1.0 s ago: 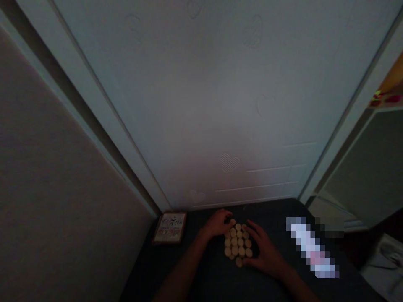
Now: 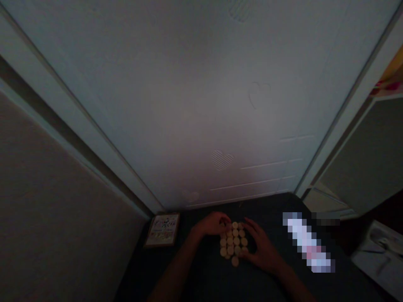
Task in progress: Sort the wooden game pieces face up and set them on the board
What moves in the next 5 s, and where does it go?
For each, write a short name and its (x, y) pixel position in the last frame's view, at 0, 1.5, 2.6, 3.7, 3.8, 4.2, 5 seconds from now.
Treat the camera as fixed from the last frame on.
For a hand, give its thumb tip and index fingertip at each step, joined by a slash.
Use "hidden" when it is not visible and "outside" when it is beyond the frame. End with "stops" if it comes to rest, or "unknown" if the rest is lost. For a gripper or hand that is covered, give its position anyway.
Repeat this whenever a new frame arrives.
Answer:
round wooden game piece: hidden hidden hidden hidden hidden (250, 243) (258, 232)
left hand: (230, 229)/(231, 224) (233, 275)/(229, 223) (234, 268)/(226, 222) (232, 261)/(224, 222) (226, 260)/(220, 226) (223, 257)/(224, 245) (223, 254)/(224, 246)
right hand: (242, 256)/(242, 226) (243, 274)/(237, 225) (248, 264)/(246, 224) (245, 255)/(242, 219) (247, 252)/(245, 220) (258, 253)/(254, 242) (260, 236)/(258, 231)

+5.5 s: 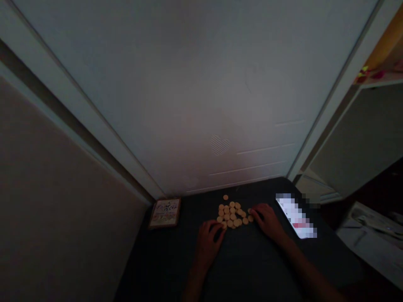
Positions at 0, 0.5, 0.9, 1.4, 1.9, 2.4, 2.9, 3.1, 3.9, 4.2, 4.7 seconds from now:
left hand: (222, 231)/(223, 227) (223, 231)/(222, 223) (223, 232)/(224, 225) (222, 232)/(223, 227) (222, 232)/(222, 228) (222, 232)/(222, 231) (221, 234)/(222, 233) (220, 237)/(222, 234) (221, 222)/(219, 218) (215, 216)/(213, 215) (216, 218)/(217, 218)
right hand: (253, 214)/(250, 212) (248, 225)/(243, 219) (240, 231)/(237, 225) (252, 217)/(250, 210) (258, 215)/(254, 209) (256, 219)/(251, 212) (256, 220)/(253, 212) (258, 218)/(255, 213) (236, 232)/(229, 224) (235, 233)/(229, 228) (234, 234)/(229, 230)

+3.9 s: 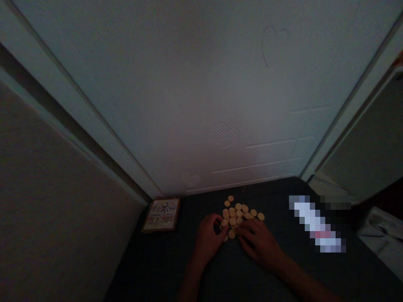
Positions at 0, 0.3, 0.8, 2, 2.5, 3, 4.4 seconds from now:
round wooden game piece: (224, 222) (217, 217) (221, 220) hidden hidden hidden hidden
left hand: (225, 227)/(223, 223) (219, 220)/(216, 218) (220, 223)/(220, 223) (222, 207)/(221, 203) (224, 204)/(224, 201) (219, 213)/(220, 202) (221, 216)/(223, 213)
right hand: (243, 240)/(235, 230) (243, 240)/(236, 235) (242, 242)/(236, 237) (265, 213)/(261, 209) (268, 210)/(264, 208) (262, 209)/(258, 205) (254, 205)/(252, 203)

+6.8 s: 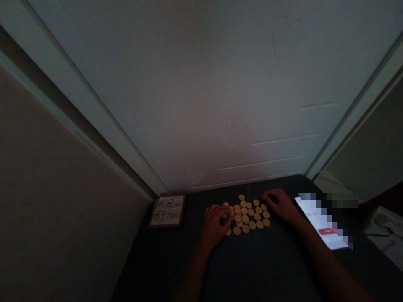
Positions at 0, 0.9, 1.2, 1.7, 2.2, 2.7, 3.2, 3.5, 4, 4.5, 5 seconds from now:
round wooden game piece: hidden hidden hidden hidden (244, 210) (256, 204) (266, 195) (267, 194) (266, 198) hidden hidden
round wooden game piece: hidden hidden hidden hidden hidden (237, 218) (236, 217) (236, 217) (235, 216) (215, 206) (210, 205)
left hand: (230, 218)/(232, 214) (220, 211)/(221, 207) (219, 210)/(220, 205) (238, 224)/(242, 219) (237, 223)/(237, 219) (238, 223)/(237, 220) (236, 222)/(236, 219) (236, 222)/(236, 219) (234, 221)/(235, 219) (215, 210)/(213, 209) (211, 208)/(209, 207)
right hand: (265, 198)/(264, 196) (263, 200)/(260, 200) (255, 209)/(252, 205) (246, 224)/(246, 221) (248, 222)/(247, 219) (258, 209)/(256, 204) (267, 199)/(267, 194) (268, 198)/(267, 195) (267, 200)/(265, 199) (268, 201)/(266, 199) (265, 197)/(264, 198)

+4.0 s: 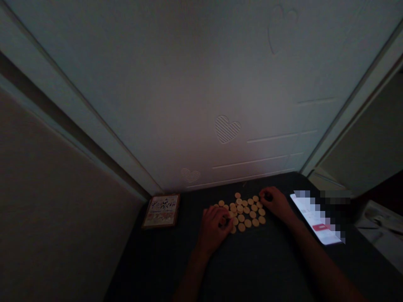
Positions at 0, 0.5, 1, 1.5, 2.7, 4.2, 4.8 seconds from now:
round wooden game piece: (230, 215) (210, 205) (206, 204) (207, 208) hidden hidden hidden
left hand: (230, 220)/(230, 218) (210, 209)/(208, 209) (206, 207)/(204, 207) (207, 211)/(208, 210) (231, 215)/(232, 210) (235, 215)/(234, 206) (234, 214)/(233, 206)
right hand: (263, 198)/(261, 196) (263, 198)/(261, 197) (261, 195)/(260, 195) (253, 204)/(249, 200) (246, 209)/(245, 205) (262, 196)/(257, 193) (249, 203)/(245, 199)

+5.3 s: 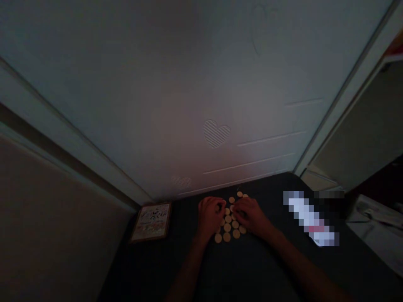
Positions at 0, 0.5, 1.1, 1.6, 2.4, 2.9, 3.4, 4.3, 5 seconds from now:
pile of round wooden game pieces: (230, 220) (230, 220) (233, 223) (233, 222) (231, 209) (228, 207) (229, 209) (228, 205) (228, 205)
left hand: (223, 205)/(225, 203) (217, 221)/(214, 208) (232, 252)/(219, 211) (236, 241)/(225, 203) (234, 224)/(228, 197) (233, 222)/(227, 195) (231, 225)/(223, 198) (226, 264)/(219, 229) (229, 278)/(226, 245)
right hand: (236, 213)/(233, 211) (245, 201)/(243, 196) (245, 223)/(243, 198) (244, 233)/(236, 199) (237, 224)/(228, 196) (234, 220)/(226, 194) (237, 223)/(230, 194) (251, 249)/(243, 217) (252, 265)/(243, 231)

